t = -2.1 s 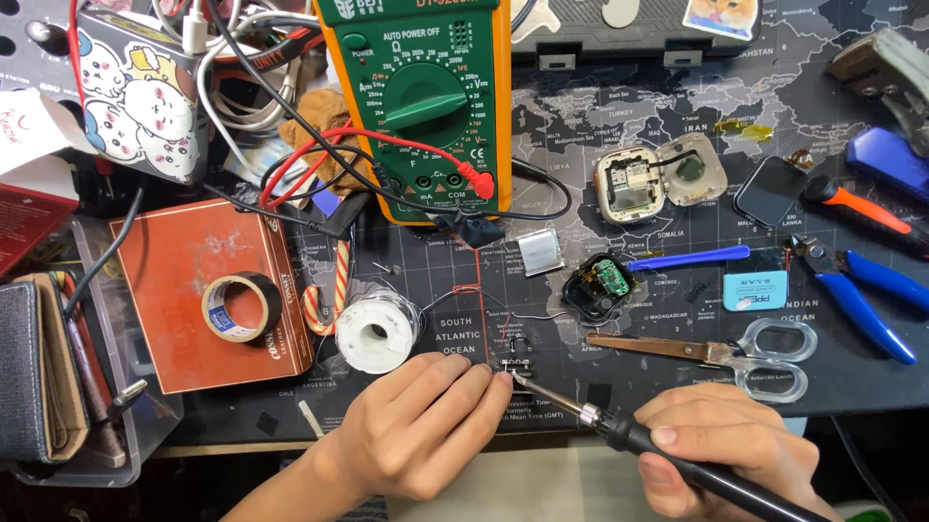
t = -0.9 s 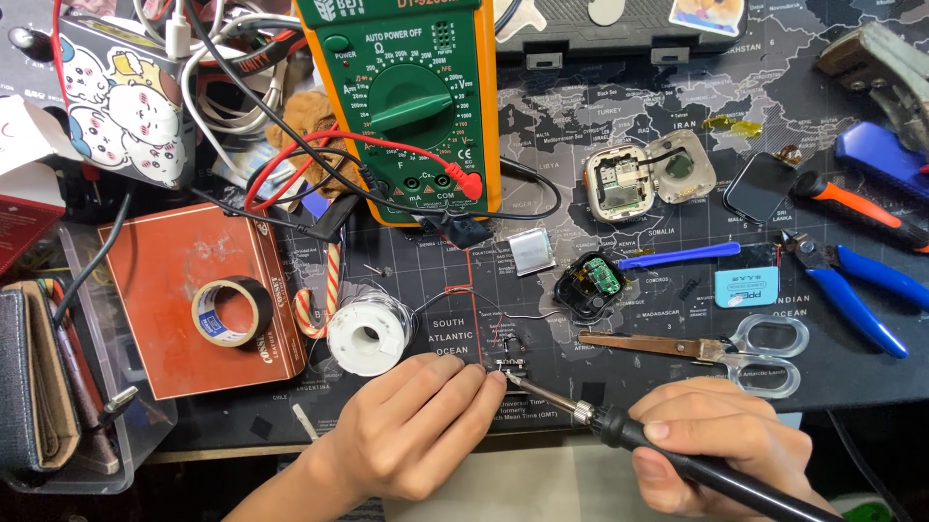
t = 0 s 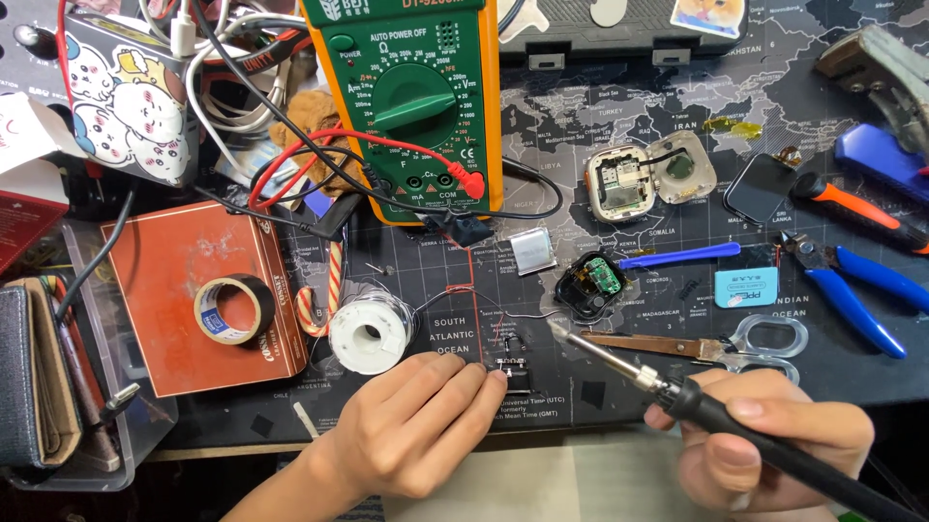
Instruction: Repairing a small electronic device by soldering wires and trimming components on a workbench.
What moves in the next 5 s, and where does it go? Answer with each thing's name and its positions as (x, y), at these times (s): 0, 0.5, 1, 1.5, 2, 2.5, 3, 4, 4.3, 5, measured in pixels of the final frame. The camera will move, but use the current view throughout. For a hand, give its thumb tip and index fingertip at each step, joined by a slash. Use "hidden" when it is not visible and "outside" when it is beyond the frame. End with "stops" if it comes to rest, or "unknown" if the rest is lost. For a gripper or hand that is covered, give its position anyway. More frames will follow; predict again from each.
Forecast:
black-handled soldering iron: (718, 419) (741, 432) (732, 422) (743, 441) (737, 441) (733, 413) outside hidden hidden hidden
small black circuit module with wires: (514, 376) (517, 376) (518, 377) (521, 378) (522, 381) (525, 369) (525, 369) (547, 499) (539, 492) (540, 437)
left hand: (494, 396)/(495, 381) (496, 387)/(494, 379) (500, 380)/(496, 378) (502, 380)/(501, 378) (511, 393)/(494, 385) (517, 420)/(475, 401) (591, 408)/(521, 392) outside/(521, 517) (547, 513)/(516, 505) (543, 453)/(523, 445)
right hand: (735, 441)/(756, 405) (774, 421)/(708, 438) (734, 467)/(765, 413) (776, 426)/(709, 463) (775, 432)/(715, 474) (765, 431)/(739, 409) outside unknown

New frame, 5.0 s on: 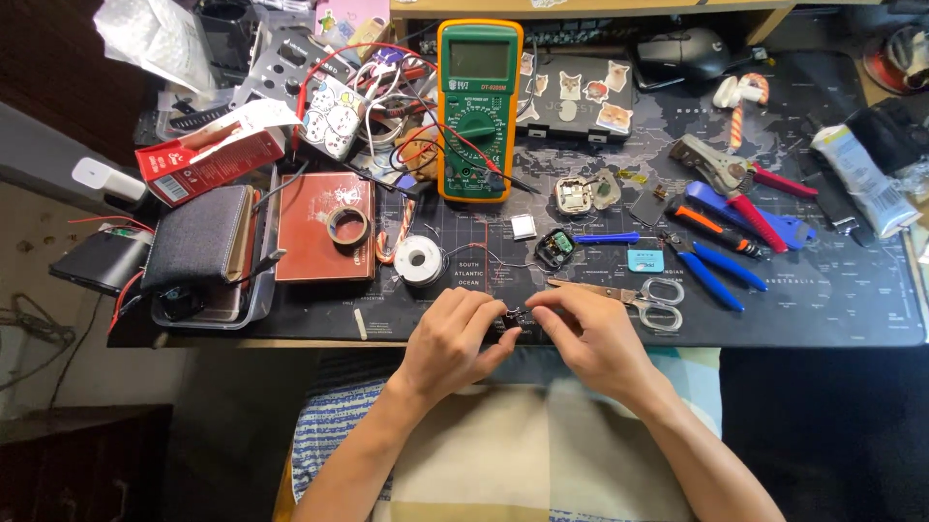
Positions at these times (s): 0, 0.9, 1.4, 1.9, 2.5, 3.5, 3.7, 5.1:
small black circuit module with wires: (514, 316) (518, 310) (523, 311) (517, 310) (523, 316) (567, 279) (568, 279) (649, 280)
left hand: (515, 322)/(504, 310) (511, 315)/(511, 296) (508, 312)/(520, 303) (460, 303)/(470, 285) (513, 323)/(512, 302) (550, 272)/(580, 280) (551, 272)/(583, 276) (560, 281)/(572, 268)
right hand: (536, 312)/(526, 304) (629, 273)/(620, 264) (610, 274)/(601, 265) (617, 275)/(607, 269) (628, 277)/(621, 271) (569, 289)/(591, 274) (570, 286)/(589, 277) (653, 286)/(640, 295)

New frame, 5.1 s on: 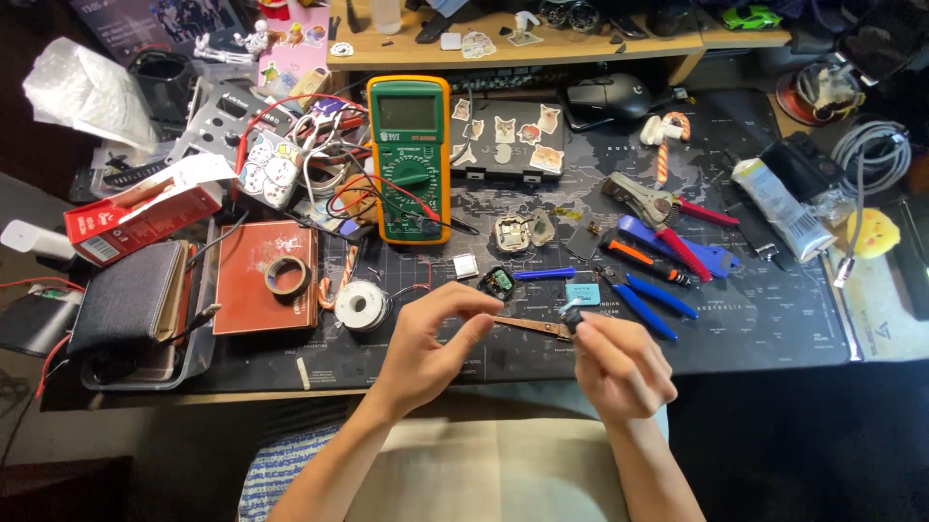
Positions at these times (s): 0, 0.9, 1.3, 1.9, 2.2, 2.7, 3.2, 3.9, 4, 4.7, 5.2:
small black circuit module with wires: (573, 316) (521, 375) (523, 385) (522, 397) (521, 401) (520, 404) (522, 403) (519, 403) (523, 402) (549, 407) (543, 418)
left hand: (494, 319)/(506, 305) (512, 384)/(515, 351) (514, 391)/(519, 365) (513, 410)/(517, 375) (513, 416)/(515, 379) (514, 422)/(512, 385) (516, 425)/(515, 381) (514, 428)/(517, 382) (515, 435)/(517, 380) (510, 420)/(510, 397) (515, 441)/(527, 419)
right hand: (580, 320)/(569, 330) (548, 383)/(547, 382) (540, 392)/(545, 387) (536, 402)/(539, 396) (537, 405)/(540, 401) (538, 411)/(538, 402) (539, 406)/(540, 400) (535, 406)/(539, 397) (534, 404)/(546, 395) (551, 412)/(554, 407) (547, 418)/(545, 418)

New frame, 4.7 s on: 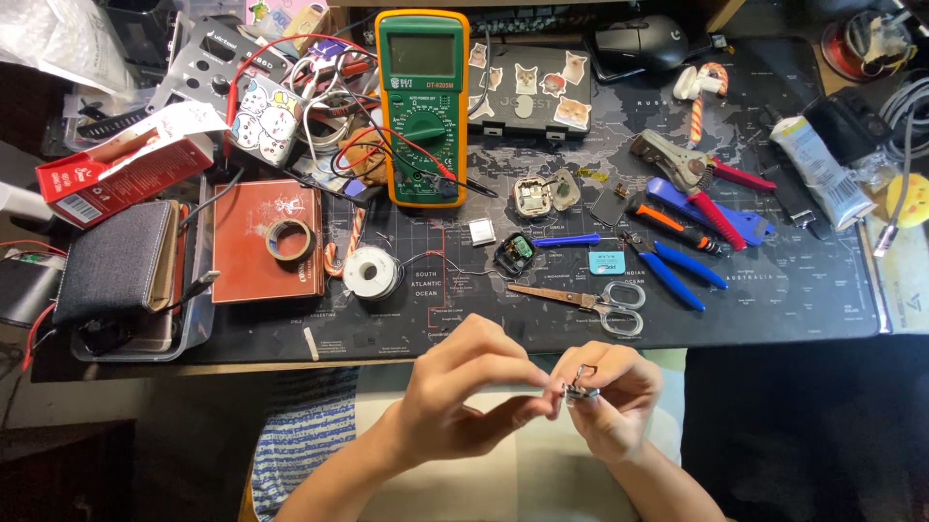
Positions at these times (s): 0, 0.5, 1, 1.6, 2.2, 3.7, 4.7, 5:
small black circuit module with wires: (582, 389) (581, 403) (579, 419) (568, 403) (573, 414) (559, 409) (555, 389) (554, 357)
left hand: (545, 405)/(544, 380) (550, 427)/(565, 404) (549, 447)/(569, 406) (534, 417)/(592, 404) (543, 409)/(582, 402) (542, 402)/(565, 389) (519, 366)/(560, 367) (519, 369)/(525, 352)
right hand: (582, 393)/(584, 388) (581, 400)/(576, 399) (568, 408)/(567, 414) (560, 407)/(560, 409) (556, 407)/(560, 409) (545, 402)/(547, 409) (543, 378)/(539, 377) (561, 356)/(555, 350)

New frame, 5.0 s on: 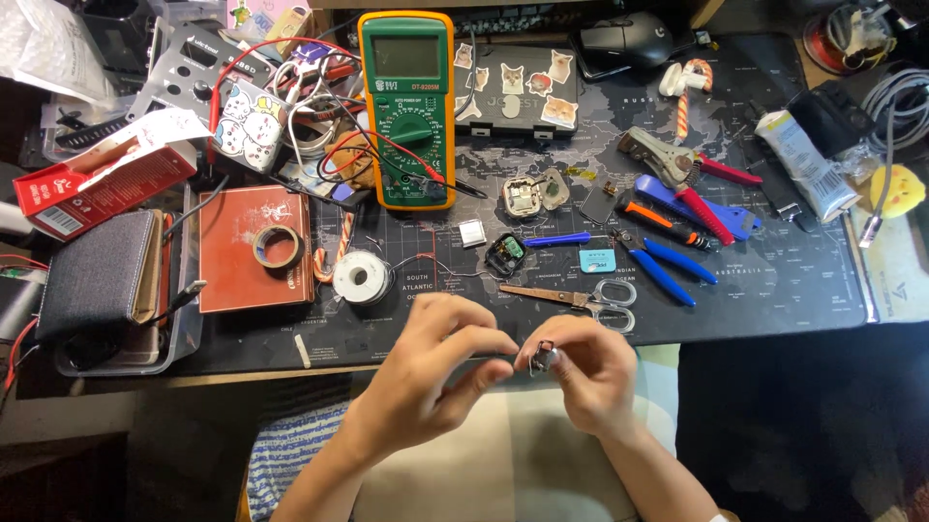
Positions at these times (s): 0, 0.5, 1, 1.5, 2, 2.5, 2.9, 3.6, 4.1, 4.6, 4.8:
small black circuit module with wires: (544, 355) (534, 360) (531, 367) (526, 369) (522, 359) (522, 363) (523, 369) (522, 372) (522, 343) (495, 332) (495, 332)
left hand: (509, 368)/(515, 351) (526, 372)/(533, 343) (529, 379)/(521, 353) (516, 377)/(509, 362) (494, 371)/(497, 363) (499, 380)/(500, 374) (500, 379)/(498, 372) (500, 375)/(499, 368) (417, 339)/(424, 323) (306, 276)/(268, 243) (314, 260)/(262, 210)
right hand: (551, 354)/(545, 348) (555, 355)/(548, 350) (555, 359)/(551, 362) (553, 365)/(550, 363) (544, 356)/(539, 349) (541, 364)/(536, 361) (541, 372)/(534, 366) (532, 378)/(532, 377) (535, 348)/(531, 345) (534, 320)/(539, 321) (532, 327)/(536, 332)

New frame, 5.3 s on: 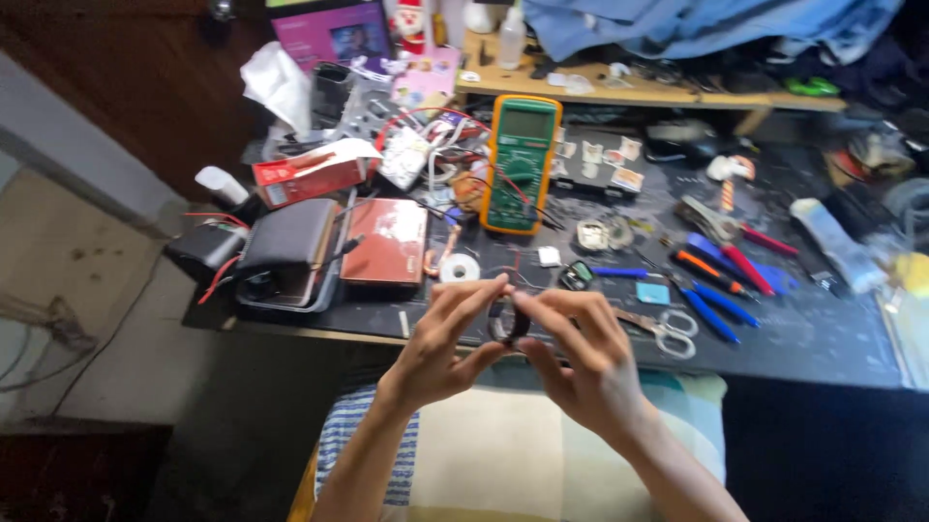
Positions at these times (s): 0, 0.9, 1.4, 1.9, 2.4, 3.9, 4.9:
roll of black electrical tape: (507, 318) (505, 342) (515, 374) (526, 394) (516, 376) (527, 354) (458, 291)
scissors with clear handles: (649, 325) (649, 325) (649, 325) (649, 325) (649, 325) (657, 345) (644, 380)
left hand: (505, 348)/(499, 283) (520, 371)/(515, 316) (539, 393)/(543, 354) (542, 410)/(551, 373) (531, 385)/(548, 328) (536, 384)/(543, 314) (476, 319)/(478, 260)
right hand: (527, 343)/(525, 297) (543, 368)/(534, 371) (546, 369)/(537, 367) (550, 376)/(541, 359) (543, 341)/(534, 336) (678, 371)/(679, 357) (669, 407)/(674, 399)

